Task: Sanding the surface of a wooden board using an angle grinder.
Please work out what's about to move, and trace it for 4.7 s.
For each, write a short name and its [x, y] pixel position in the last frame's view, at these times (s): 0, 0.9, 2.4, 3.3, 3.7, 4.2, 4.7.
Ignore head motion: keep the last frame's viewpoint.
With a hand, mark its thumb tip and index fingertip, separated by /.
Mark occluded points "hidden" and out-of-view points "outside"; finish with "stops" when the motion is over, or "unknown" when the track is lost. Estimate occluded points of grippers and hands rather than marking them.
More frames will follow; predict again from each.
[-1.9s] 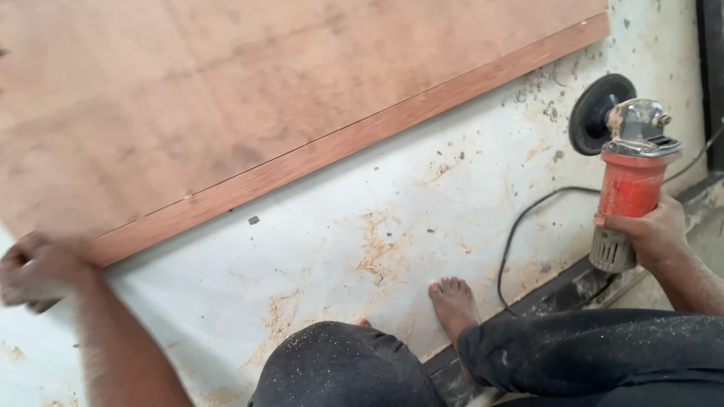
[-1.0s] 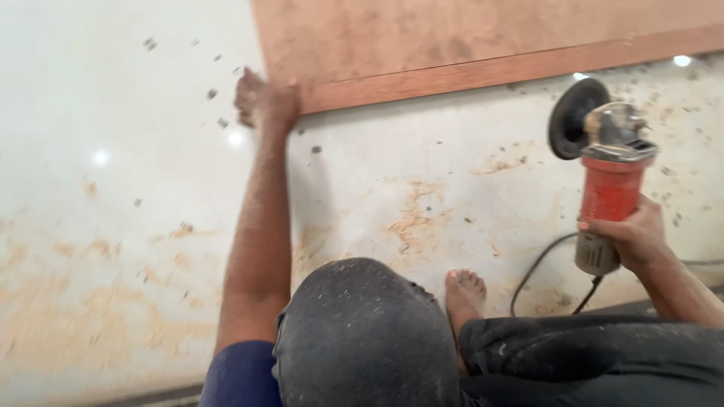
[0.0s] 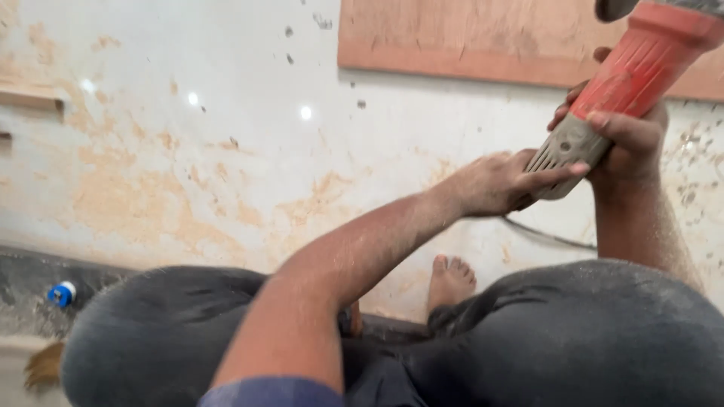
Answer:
red angle grinder: [639, 68] [446, 80] [416, 75] [423, 73] [434, 84] [477, 89] [490, 99]
left hand: [538, 189]/[579, 147] [487, 156]/[470, 145] [470, 138]/[462, 141] [473, 140]/[465, 145] [485, 145]/[476, 148] [518, 157]/[505, 162] [526, 173]/[511, 178]
right hand: [601, 109]/[605, 52] [432, 123]/[442, 91] [415, 121]/[427, 99] [419, 117]/[434, 92] [431, 124]/[445, 101] [464, 130]/[477, 108] [477, 143]/[488, 125]

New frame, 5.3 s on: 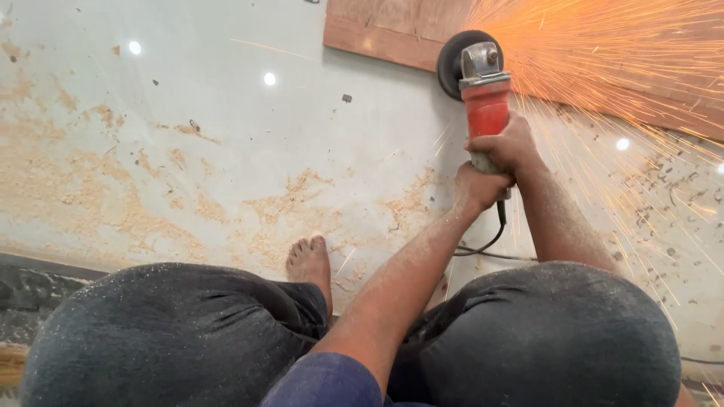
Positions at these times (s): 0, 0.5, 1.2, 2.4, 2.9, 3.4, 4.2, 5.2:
red angle grinder: [485, 104] [500, 90] [507, 90] [528, 98] [539, 99] [566, 104] [410, 64] [409, 65]
left hand: [512, 174]/[497, 175] [523, 172]/[509, 177] [525, 169]/[509, 174] [544, 183]/[521, 184] [545, 177]/[530, 178] [566, 193]/[546, 192] [452, 133]/[444, 139] [454, 133]/[444, 141]
right hand: [470, 140]/[483, 119] [482, 132]/[494, 118] [486, 131]/[499, 117] [507, 138]/[523, 117] [513, 133]/[524, 118] [538, 142]/[551, 127] [402, 105]/[418, 83] [402, 103]/[417, 80]

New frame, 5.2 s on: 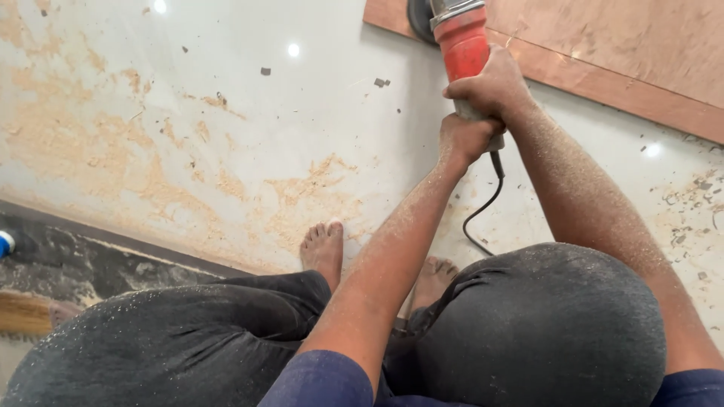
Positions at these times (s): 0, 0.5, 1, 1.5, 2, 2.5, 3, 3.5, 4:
red angle grinder: [463, 45] [475, 37] [486, 41] [432, 39] [535, 70] [551, 82] [555, 83] [507, 65] [468, 54]
left hand: [503, 123]/[489, 131] [508, 121]/[492, 131] [514, 127]/[497, 134] [476, 115]/[468, 123] [550, 155]/[536, 159] [569, 167]/[549, 171] [567, 171]/[547, 174] [534, 152]/[521, 159] [504, 133]/[491, 139]
right hand: [451, 88]/[469, 63] [457, 86]/[478, 58] [465, 88]/[489, 64] [423, 85]/[449, 55] [509, 111]/[535, 86] [527, 121]/[550, 99] [526, 126]/[553, 104] [487, 112]/[506, 95] [456, 101]/[478, 75]

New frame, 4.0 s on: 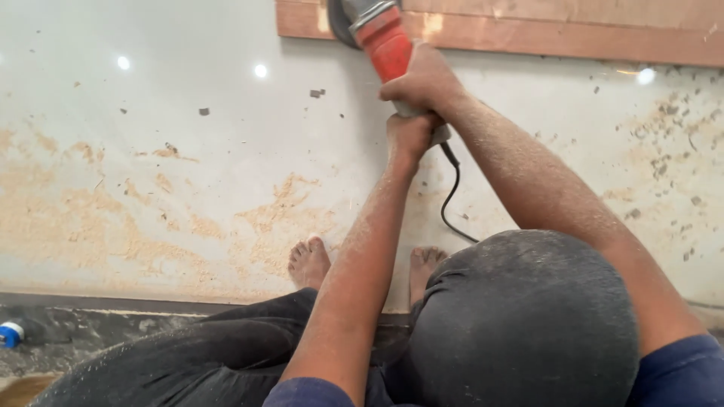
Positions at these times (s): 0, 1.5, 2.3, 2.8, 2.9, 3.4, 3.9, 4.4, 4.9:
red angle grinder: [386, 45] [587, 44] [610, 45] [612, 53] [612, 55] [608, 57] [581, 70] [644, 72] outside
left hand: [441, 111]/[434, 120] [589, 146]/[566, 146] [605, 143]/[578, 143] [604, 148]/[571, 142] [606, 150]/[572, 145] [605, 149]/[573, 146] [569, 158]/[544, 155] [609, 164]/[594, 163] outside
right hand: [385, 92]/[402, 63] [552, 93]/[568, 72] [568, 90]/[581, 77] [574, 91]/[585, 80] [573, 92]/[587, 79] [574, 92]/[587, 76] [556, 107]/[565, 106] [601, 110]/[606, 109] outside

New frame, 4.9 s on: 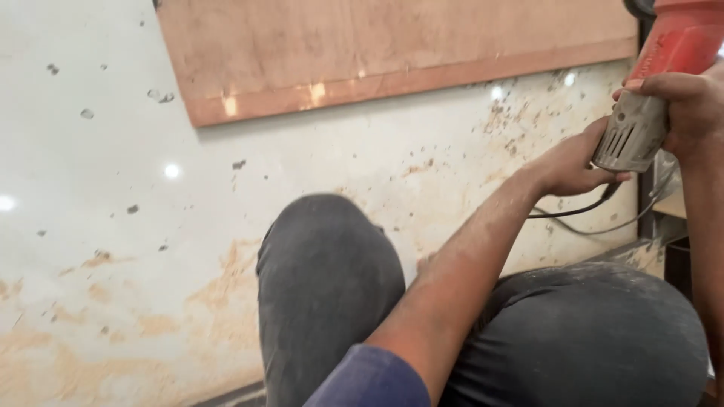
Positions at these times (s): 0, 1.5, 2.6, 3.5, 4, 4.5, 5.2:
red angle grinder: [674, 51] [594, 82] [574, 74] [590, 58] [577, 69] [527, 49] [519, 50]
plywood board: [385, 47] [370, 36] outside stops
left hand: [629, 180]/[624, 113] [147, 76]/[160, 84] [56, 138]/[40, 167] [472, 59]/outside [473, 29]/[455, 23] [482, 121]/[479, 125] [457, 159]/[424, 107]
right hand: [644, 90]/[646, 78] [586, 95]/[576, 97] [550, 114]/[554, 89] [564, 80]/[565, 68] [555, 91]/[558, 79] [507, 81]/[511, 65] [494, 85]/[506, 64]

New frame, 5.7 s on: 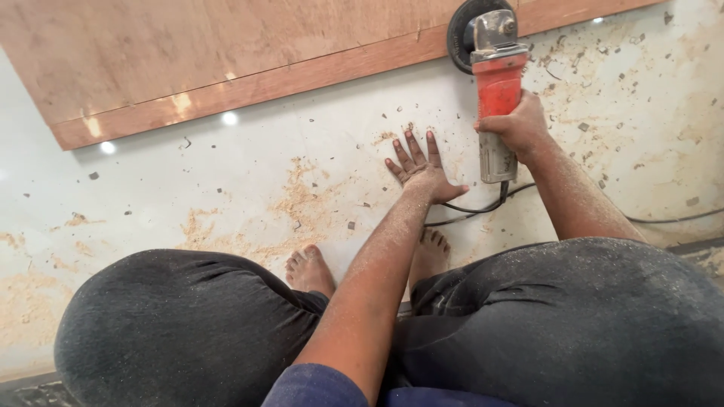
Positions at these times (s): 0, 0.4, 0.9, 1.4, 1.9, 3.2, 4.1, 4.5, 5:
red angle grinder: [498, 86] [523, 64] [491, 75] [435, 89] [345, 100] [319, 93] [408, 88] [443, 96] [444, 96]
left hand: [466, 192]/[427, 131] [487, 178]/[509, 147] [483, 183]/[510, 174] [462, 196]/[421, 152] [410, 146]/[401, 140] [385, 137]/[386, 137] [460, 150]/[455, 147] [481, 166]/[462, 161] [483, 168]/[466, 161]
right hand: [477, 126]/[489, 101] [500, 99]/[500, 84] [476, 115]/[472, 94] [426, 131]/[429, 106] [345, 143]/[351, 114] [326, 133]/[340, 108] [405, 133]/[418, 113] [432, 135]/[440, 117] [429, 140]/[442, 116]

